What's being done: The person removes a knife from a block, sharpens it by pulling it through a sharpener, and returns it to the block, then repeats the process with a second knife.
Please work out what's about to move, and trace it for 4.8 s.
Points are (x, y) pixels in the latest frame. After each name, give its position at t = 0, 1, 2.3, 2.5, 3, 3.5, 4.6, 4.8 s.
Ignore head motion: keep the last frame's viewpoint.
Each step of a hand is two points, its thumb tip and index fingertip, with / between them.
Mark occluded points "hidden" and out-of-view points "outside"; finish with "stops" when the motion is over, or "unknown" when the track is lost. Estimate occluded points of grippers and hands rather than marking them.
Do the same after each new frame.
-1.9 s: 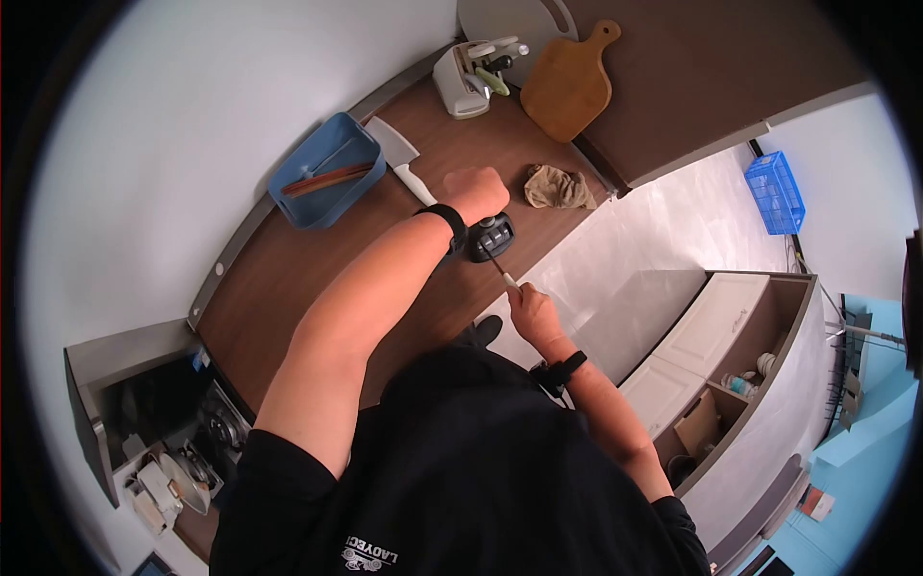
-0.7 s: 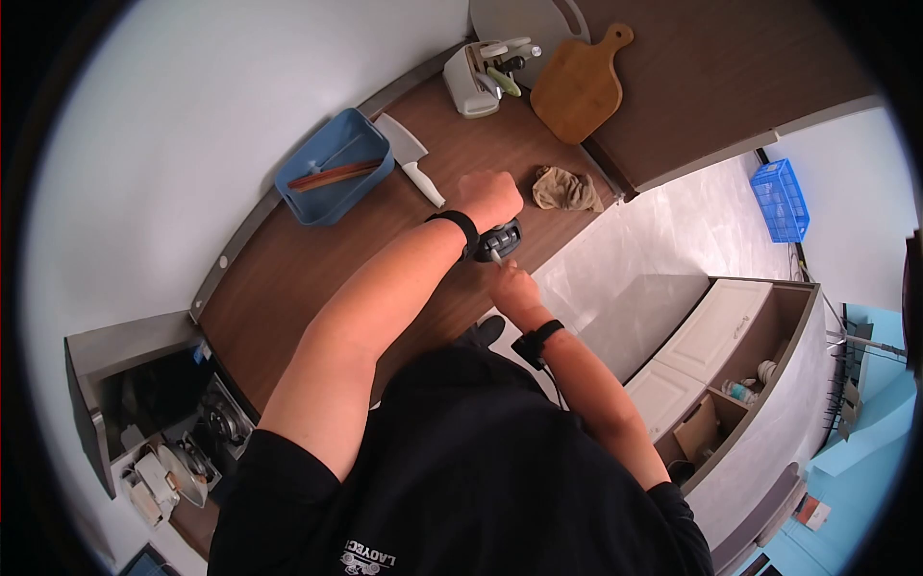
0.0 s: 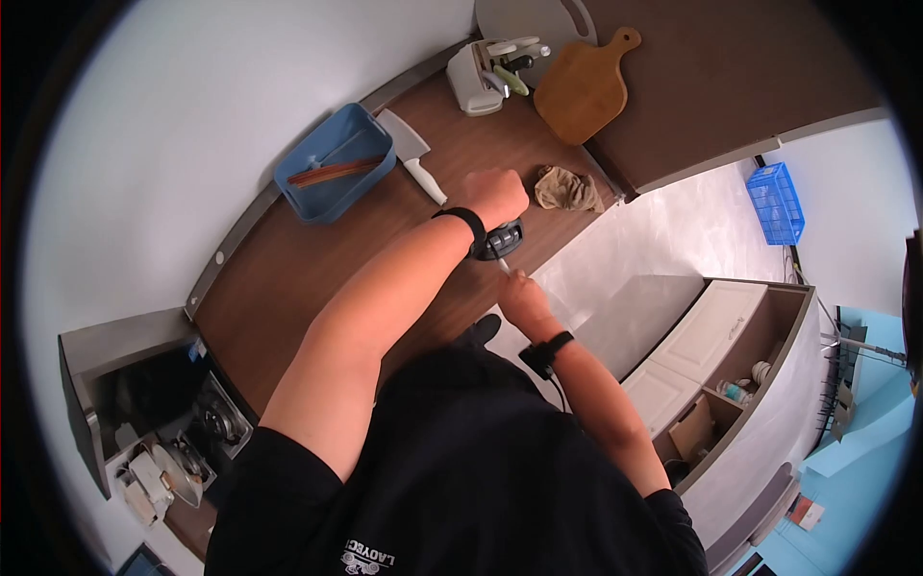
white-handled knife: (502, 264) (503, 267) (529, 115) (525, 111) (510, 91) (512, 85) (508, 76) (508, 75)
right hand: (502, 280)/(513, 287) (503, 290)/(511, 294) (533, 123)/(537, 134) (528, 118)/(534, 128) (523, 103)/(520, 108) (523, 86)/(535, 81) (508, 74)/(522, 71) (507, 76)/(523, 72)

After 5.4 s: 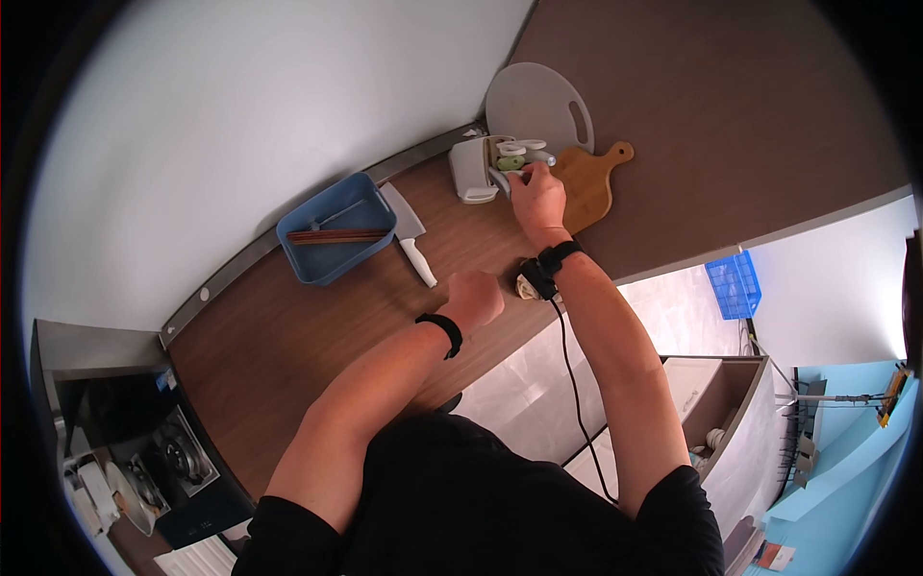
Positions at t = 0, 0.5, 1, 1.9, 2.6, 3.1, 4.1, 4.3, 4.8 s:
green-handled knife: (509, 163) (509, 163) (507, 162) (608, 290) (557, 334) (488, 356) (487, 344) (476, 322) (483, 340)
left hand: (491, 292)/(483, 296) (490, 291)/(482, 295) (492, 290)/(483, 294) (494, 286)/(480, 290) (491, 281)/(478, 283) stops
right hand: (514, 176)/(528, 175) (508, 174)/(526, 177) (511, 162)/(523, 164) (639, 337)/(628, 334) (554, 384)/(550, 375) (505, 383)/(511, 387) (497, 362)/(499, 369) (483, 337)/(488, 346) (491, 358)/(497, 368)

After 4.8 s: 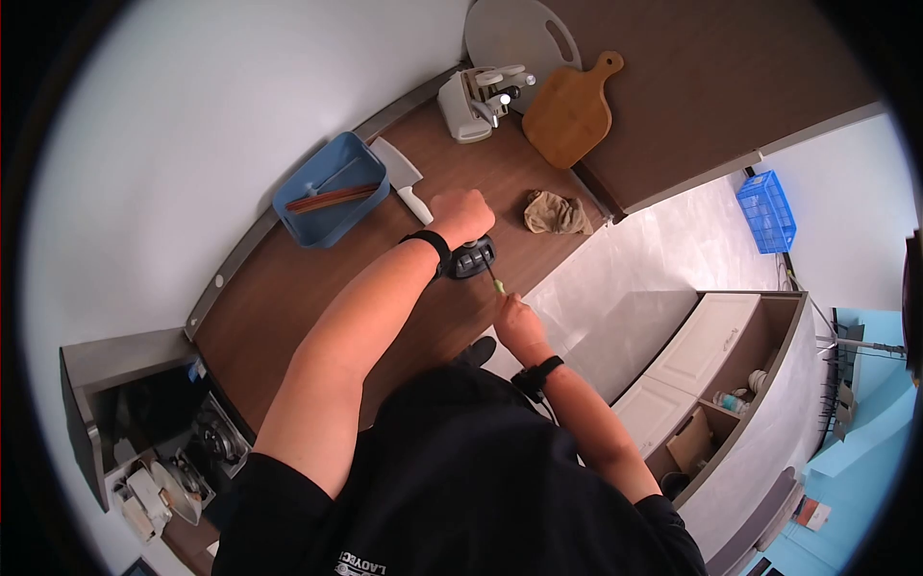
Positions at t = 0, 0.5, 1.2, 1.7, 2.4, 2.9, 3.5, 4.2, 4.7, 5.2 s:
green-handled knife: (496, 281) (499, 284) (500, 282) (496, 277) (501, 286) (489, 265) (492, 289) (482, 272) (477, 268) (489, 289)
right hand: (501, 298)/(510, 309) (502, 299)/(513, 309) (501, 301)/(512, 309) (498, 294)/(508, 304) (502, 305)/(514, 311) (485, 277)/(497, 285) (496, 306)/(509, 315) (475, 290)/(490, 294) (477, 278)/(490, 290) (490, 309)/(504, 315)

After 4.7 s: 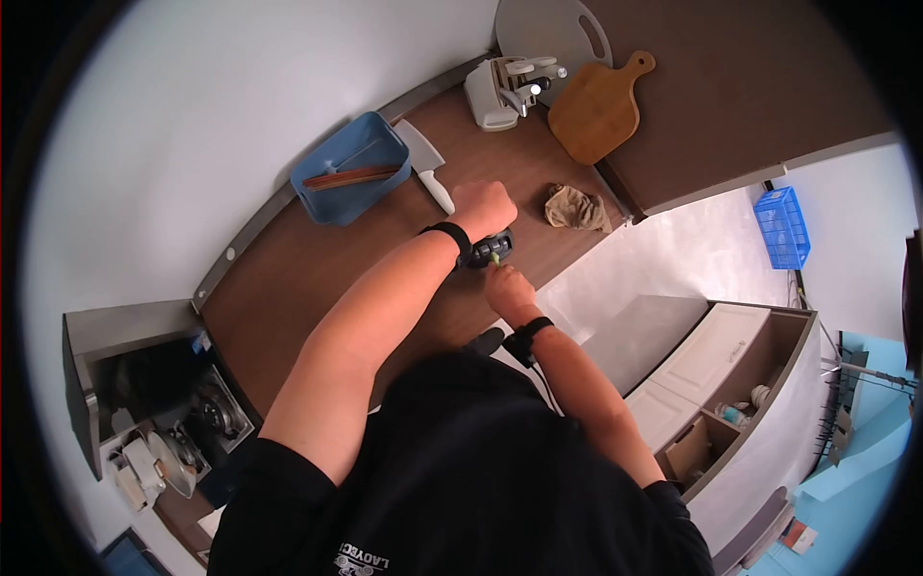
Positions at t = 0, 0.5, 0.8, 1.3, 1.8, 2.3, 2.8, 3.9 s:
green-handled knife: (495, 258) (505, 279) (496, 257) (498, 266) (512, 285) (499, 261) stops
right hand: (494, 267)/(505, 280) (505, 300)/(517, 307) (500, 270)/(508, 280) (496, 279)/(508, 290) (513, 309)/(524, 312) (493, 277)/(506, 283) (497, 287)/(511, 293) (497, 282)/(511, 290)

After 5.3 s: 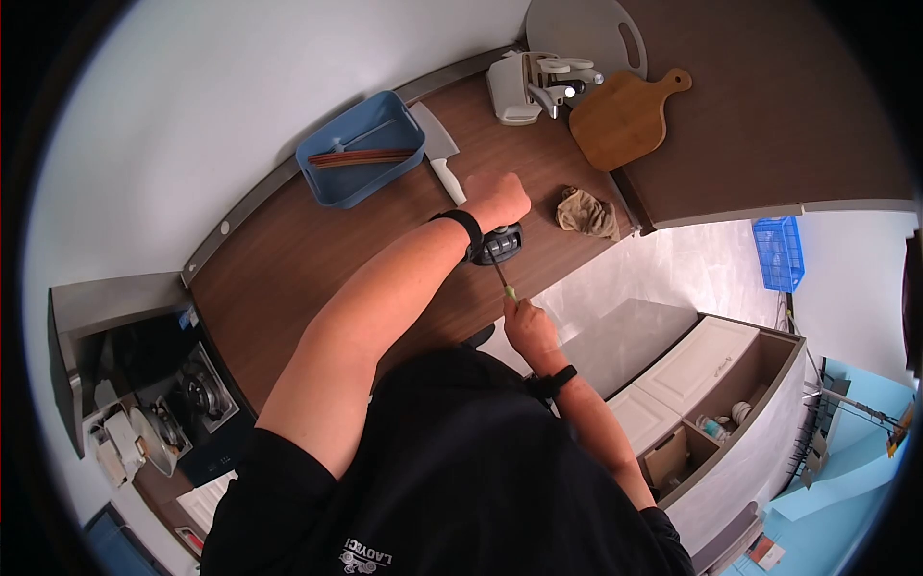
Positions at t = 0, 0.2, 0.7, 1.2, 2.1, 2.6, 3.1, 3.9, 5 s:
green-handled knife: (506, 285) (507, 285) (494, 259) (500, 276) (495, 260) (501, 274) (508, 284) (509, 287) (597, 222)
right hand: (508, 303)/(521, 314) (508, 302)/(522, 313) (493, 271)/(504, 283) (498, 296)/(510, 302) (492, 271)/(501, 280) (494, 290)/(507, 298) (510, 301)/(522, 312) (507, 309)/(519, 316) (596, 244)/(595, 263)

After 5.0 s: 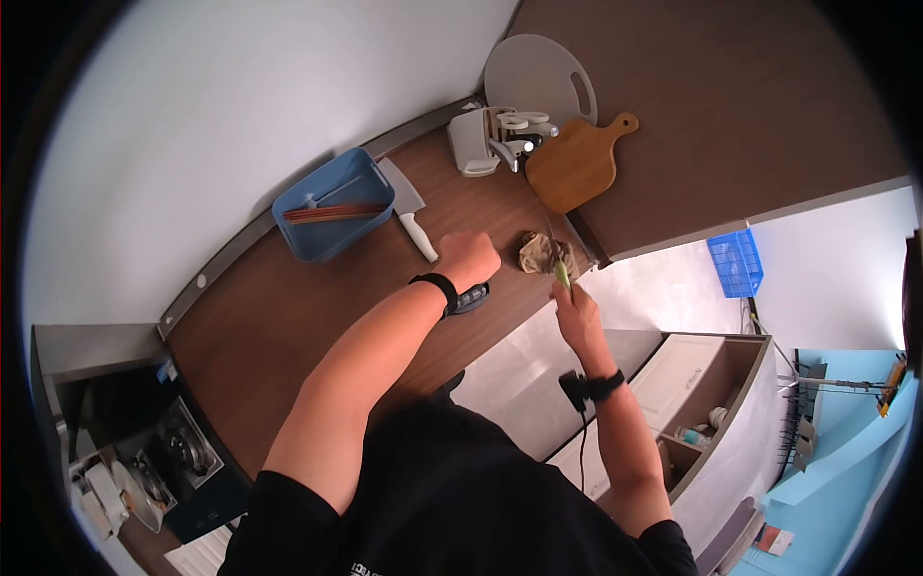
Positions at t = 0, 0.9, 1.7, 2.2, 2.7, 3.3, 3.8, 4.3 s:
green-handled knife: (558, 264) (572, 200) (565, 144) (520, 129) (505, 130) stops
right hand: (559, 284)/(560, 301) (597, 215)/(602, 219) (584, 147)/(586, 141) (532, 125)/(546, 123) (518, 119)/(531, 117) (517, 123)/(534, 123) (502, 164)/(522, 176) (505, 153)/(520, 168)

